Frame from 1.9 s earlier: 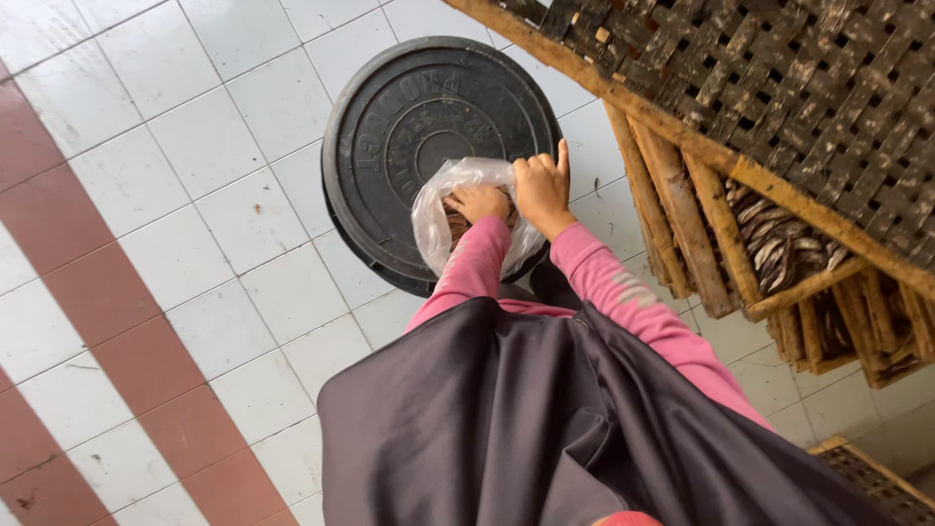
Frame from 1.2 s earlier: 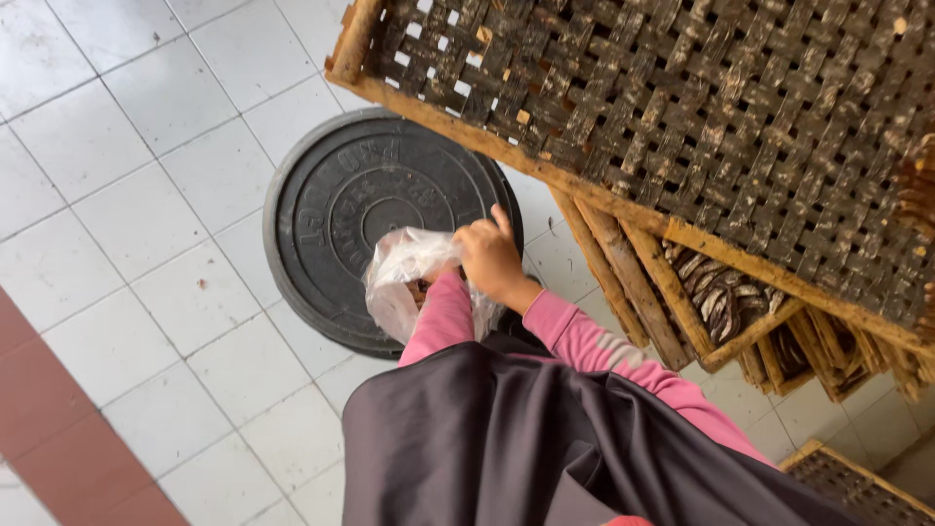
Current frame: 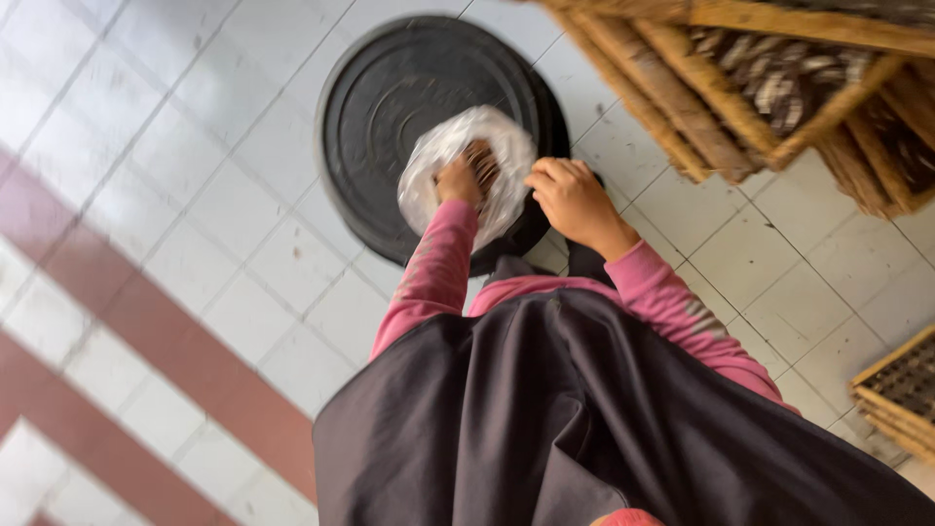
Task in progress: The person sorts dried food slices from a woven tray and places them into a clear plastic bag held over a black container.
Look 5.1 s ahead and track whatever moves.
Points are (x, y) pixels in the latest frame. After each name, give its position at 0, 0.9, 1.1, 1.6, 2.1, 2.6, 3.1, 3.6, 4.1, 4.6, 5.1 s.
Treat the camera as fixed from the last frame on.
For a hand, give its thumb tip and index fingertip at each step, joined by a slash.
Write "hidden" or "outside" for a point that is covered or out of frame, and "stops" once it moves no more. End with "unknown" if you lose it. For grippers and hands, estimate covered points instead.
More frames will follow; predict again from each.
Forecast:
left hand: (473, 182)/(464, 170) (436, 146)/(428, 133) (608, 44)/(614, 12) outside outside outside outside outside outside outside outside
right hand: (538, 196)/(531, 188) outside outside outside outside outside outside outside outside outside outside

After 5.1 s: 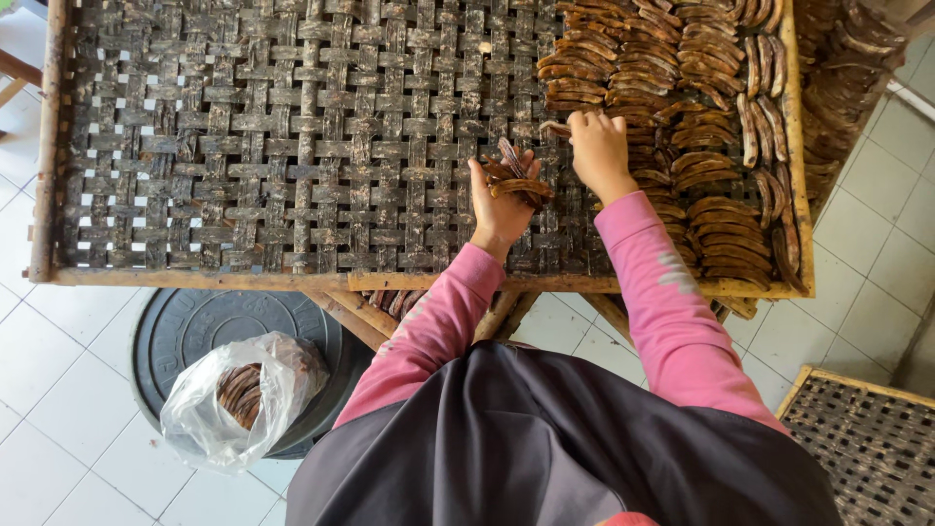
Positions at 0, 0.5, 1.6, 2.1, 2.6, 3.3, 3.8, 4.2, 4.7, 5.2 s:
bunch of dried banana slices: (514, 178) (519, 168) (484, 143) (390, 285) (240, 488) (253, 472) (263, 462) (270, 455) (236, 494) (252, 478)
dark dried banana slice: hidden hidden (592, 42) (392, 281) (301, 396) hidden hidden hidden hidden hidden
left hand: (470, 162)/(518, 150) (474, 157)/(527, 141) (425, 146)/(463, 115) (330, 297)/(365, 262) (229, 480)/(221, 472) (240, 472)/(242, 454) (249, 459)/(252, 443) (259, 453)/(257, 440) (222, 496)/(213, 483) (239, 478)/(234, 464)
right hand: (576, 135)/(575, 127) (565, 123)/(563, 95) (596, 66)/(596, 54) (376, 272)/(351, 263) (305, 390)/(300, 390) (332, 403)/(332, 399) (260, 456)/(259, 448) (262, 453)/(260, 446) (323, 407)/(321, 407) (327, 409)/(328, 407)

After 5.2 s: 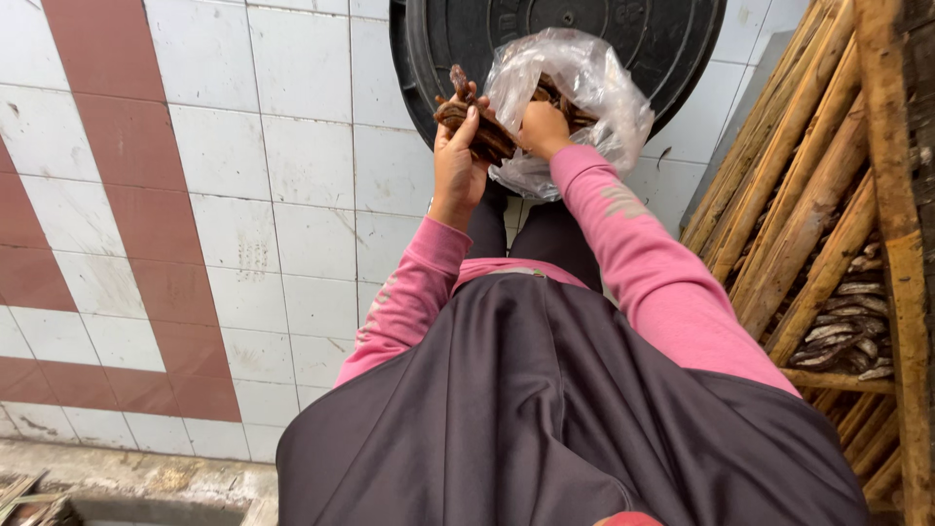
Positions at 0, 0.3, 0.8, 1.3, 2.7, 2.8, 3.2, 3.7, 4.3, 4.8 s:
bunch of dried banana slices: (475, 124) (494, 127) (468, 126) (471, 129) (473, 131) (479, 130) (517, 138) (462, 124) (459, 131) (480, 134)
left hand: (470, 112)/(469, 88) (489, 114)/(487, 90) (471, 114)/(460, 91) (472, 115)/(463, 94) (480, 120)/(465, 96) (486, 122)/(473, 98) (522, 134)/(521, 117) (483, 114)/(465, 96) (479, 123)/(461, 99) (465, 102)/(463, 79)
right hand: (523, 125)/(522, 124) (533, 108)/(528, 108) (545, 117)/(545, 111) (532, 111)/(528, 106) (524, 109)/(531, 103) (525, 110)/(534, 104) (539, 109)/(532, 106) (536, 103)/(533, 98) (515, 103)/(519, 87) (521, 115)/(519, 113)

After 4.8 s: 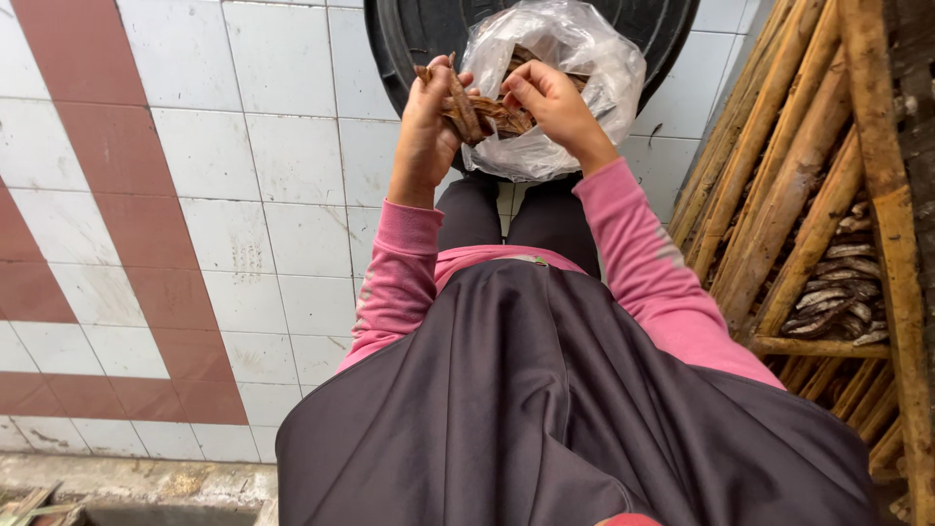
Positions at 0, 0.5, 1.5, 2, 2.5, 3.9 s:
bunch of dried banana slices: (466, 110) (637, 168) (811, 338) (830, 312) (922, 265) outside
pale curved dried banana slice: hidden hidden (895, 389) outside outside hidden
left hand: (447, 77)/(445, 53) (652, 180)/(659, 125) (838, 338)/(855, 317) (854, 315)/(873, 294) outside outside
right hand: (508, 86)/(506, 85) (663, 192)/(667, 181) (878, 418)/(894, 415) outside outside outside

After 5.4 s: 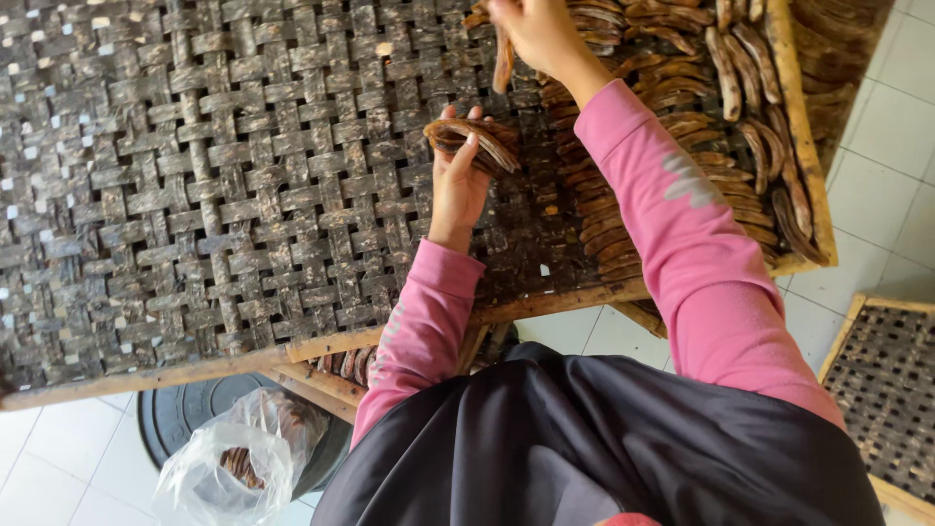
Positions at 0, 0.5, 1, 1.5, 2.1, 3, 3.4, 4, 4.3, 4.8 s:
bunch of dried banana slices: (473, 143) (470, 143) (469, 134) (493, 174) (440, 373) (517, 461) outside outside outside (362, 507)
brown dried banana slice: hidden hidden hidden (503, 133) (472, 328) (425, 386) (409, 405) hidden hidden hidden
left hand: (469, 138)/(450, 108) (472, 132)/(459, 103) (471, 127)/(457, 98) (495, 151)/(494, 127) (424, 368)/(412, 329) (522, 472)/(496, 417) outside outside outside (366, 503)/(336, 498)

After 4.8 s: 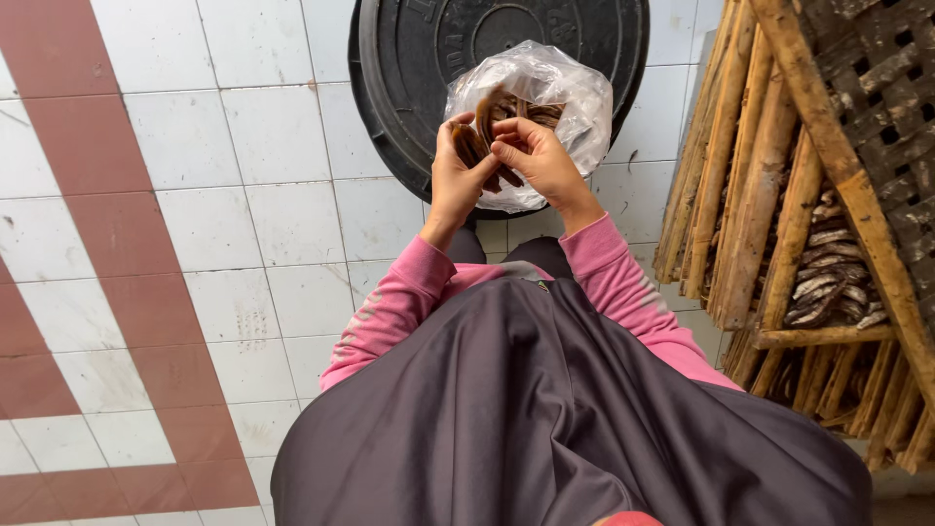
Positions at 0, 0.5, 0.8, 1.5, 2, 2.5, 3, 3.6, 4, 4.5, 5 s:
bunch of dried banana slices: (479, 149) (436, 165) (441, 161) (438, 154) (433, 171) (410, 169) (463, 161) (460, 176) (399, 164) (392, 178) (412, 175)
curved dried banana slice: hidden hidden hidden hidden hidden hidden hidden (467, 174) (500, 143) hidden hidden
left hand: (498, 150)/(471, 115) (456, 166)/(411, 122) (458, 155)/(433, 123) (456, 158)/(434, 114) (451, 165)/(423, 127) (410, 158)/(383, 129) (477, 165)/(444, 117) (469, 176)/(445, 128) (418, 166)/(390, 123) (405, 175)/(378, 136) (423, 170)/(394, 133)
right hand: (499, 142)/(495, 132) (524, 138)/(524, 128) (499, 107)/(495, 107) (483, 118)/(477, 114) (490, 125)/(496, 131) (489, 126)/(496, 123) (508, 147)/(486, 142) (487, 175)/(487, 168) (520, 135)/(517, 124) (480, 134)/(487, 113) (486, 103)/(494, 81)

